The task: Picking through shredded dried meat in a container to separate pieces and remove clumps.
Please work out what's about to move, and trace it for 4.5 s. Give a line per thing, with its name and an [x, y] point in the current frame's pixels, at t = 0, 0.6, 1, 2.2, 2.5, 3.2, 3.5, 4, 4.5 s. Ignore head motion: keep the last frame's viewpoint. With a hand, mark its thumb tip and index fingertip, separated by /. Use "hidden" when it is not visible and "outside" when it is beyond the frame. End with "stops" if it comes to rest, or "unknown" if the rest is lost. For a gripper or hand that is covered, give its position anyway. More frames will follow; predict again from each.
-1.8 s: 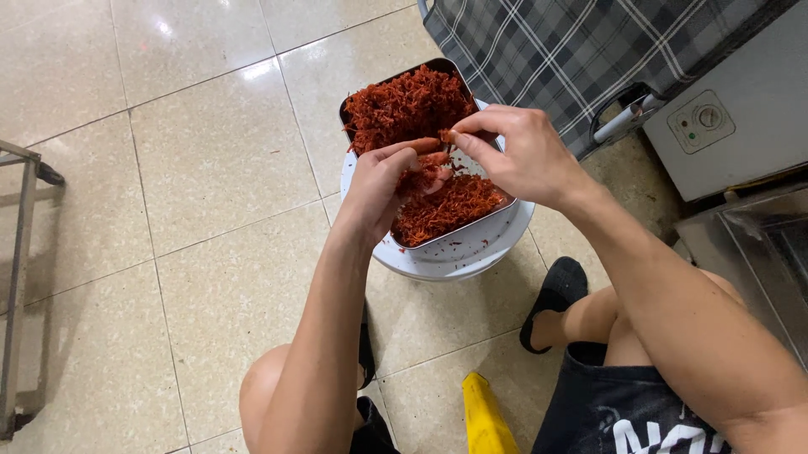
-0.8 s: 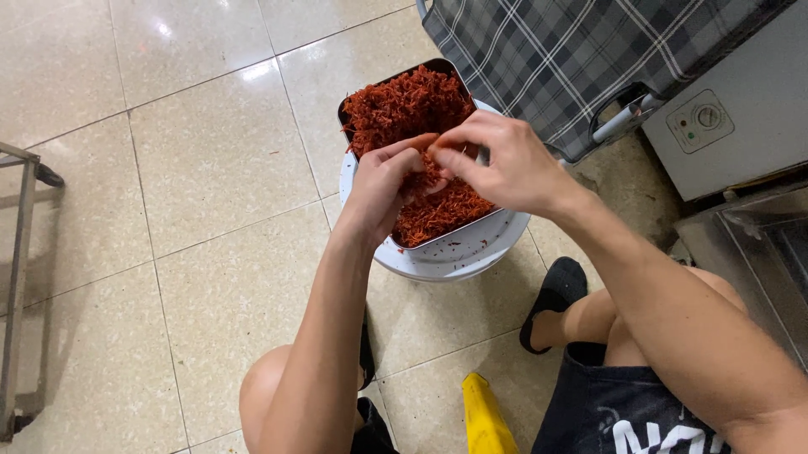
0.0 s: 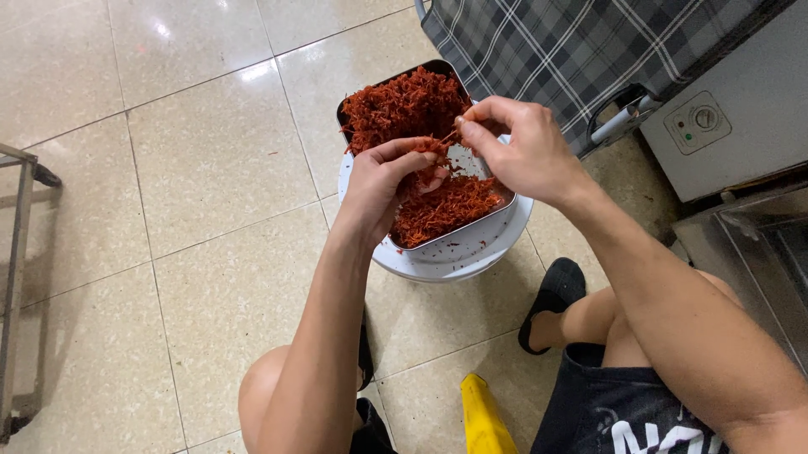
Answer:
clump of red shredded dried meat: [424, 164] [418, 163] [418, 163] [411, 163] [412, 162] [407, 164] [425, 163] [422, 159] [400, 159]
left hand: [428, 154]/[436, 142] [433, 158]/[435, 141] [437, 159]/[436, 141] [412, 149]/[418, 138] [408, 147]/[415, 134] [405, 140]/[428, 136] [433, 146]/[440, 141] [434, 153]/[432, 146] [413, 149]/[411, 145]
right hand: [465, 127]/[462, 127] [450, 150]/[447, 141] [448, 145]/[444, 137] [468, 126]/[456, 132] [450, 147]/[440, 142] [456, 145]/[451, 138] [453, 143]/[450, 137] [457, 154]/[453, 152] [473, 117]/[466, 114]

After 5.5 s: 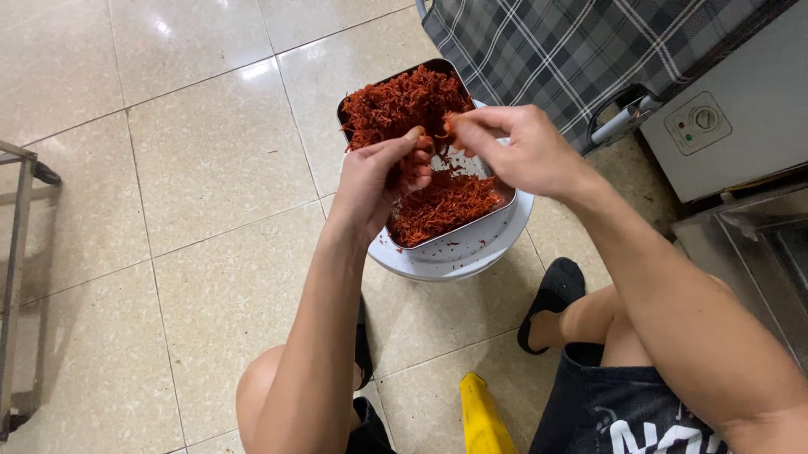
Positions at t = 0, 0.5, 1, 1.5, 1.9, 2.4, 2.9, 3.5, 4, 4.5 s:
clump of red shredded dried meat: [409, 161] [415, 171] [425, 171] [426, 160] [426, 162] [424, 163] [419, 162] [424, 165] [422, 167] [411, 168]
left hand: [408, 132]/[421, 141] [413, 145]/[438, 148] [429, 154]/[442, 144] [434, 155]/[442, 136] [437, 160]/[442, 142] [440, 160]/[441, 144] [427, 149]/[432, 134] [428, 149]/[439, 136] [419, 146]/[438, 141] [412, 143]/[432, 138]
right hand: [457, 132]/[451, 131] [447, 148]/[442, 130] [447, 142]/[450, 135] [461, 123]/[460, 124] [458, 124]/[458, 123] [453, 133]/[455, 130] [467, 130]/[460, 133] [449, 139]/[447, 136] [453, 134]/[450, 125] [467, 114]/[460, 120]

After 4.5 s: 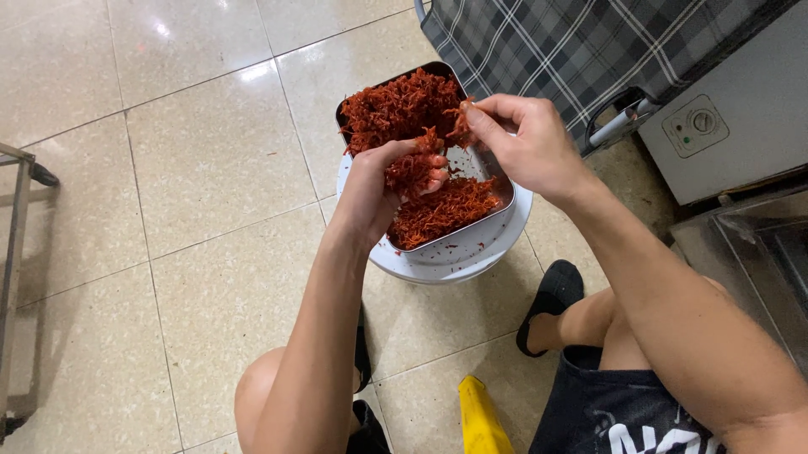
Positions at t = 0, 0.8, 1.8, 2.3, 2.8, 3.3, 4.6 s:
left hand: [410, 144]/[430, 139] [419, 147]/[429, 143] [402, 144]/[409, 141] [419, 144]/[420, 136] [411, 142]/[409, 134] [404, 138]/[407, 130] [417, 152]/[428, 145]
right hand: [466, 115]/[459, 121] [468, 122]/[463, 117] [476, 115]/[473, 109] [448, 150]/[448, 145] [462, 133]/[458, 128] [458, 146]/[454, 135] [468, 132]/[465, 126]

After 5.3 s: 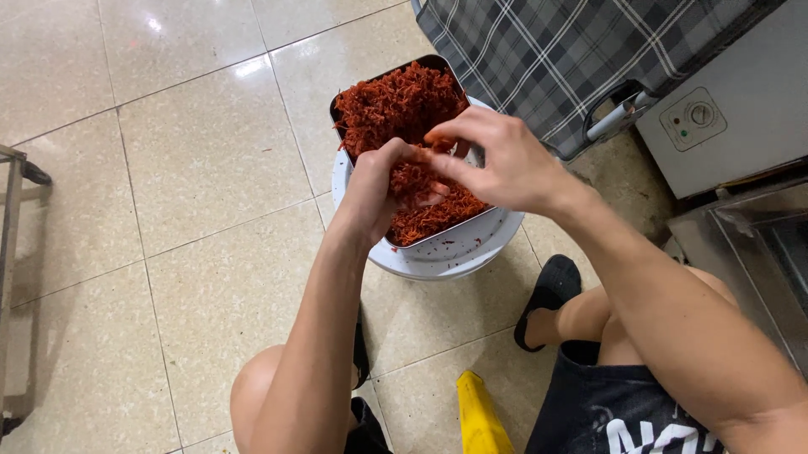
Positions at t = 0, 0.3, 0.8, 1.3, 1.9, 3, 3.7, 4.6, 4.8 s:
clump of red shredded dried meat: [410, 178] [404, 173] [414, 163] [413, 160] [406, 165] [376, 186] [397, 185] [395, 177] [395, 177]
left hand: [406, 148]/[432, 155] [396, 136]/[432, 141] [408, 158]/[420, 126] [403, 154]/[410, 123] [403, 159]/[408, 122] [375, 158]/[391, 159] [414, 176]/[420, 176] [407, 167]/[411, 165] [408, 166]/[410, 165]
right hand: [440, 162]/[436, 141] [451, 155]/[442, 137] [450, 152]/[446, 144] [448, 154]/[443, 144] [444, 169]/[438, 155] [434, 203]/[432, 196] [428, 172]/[420, 167] [426, 166]/[421, 157] [426, 167]/[423, 157]

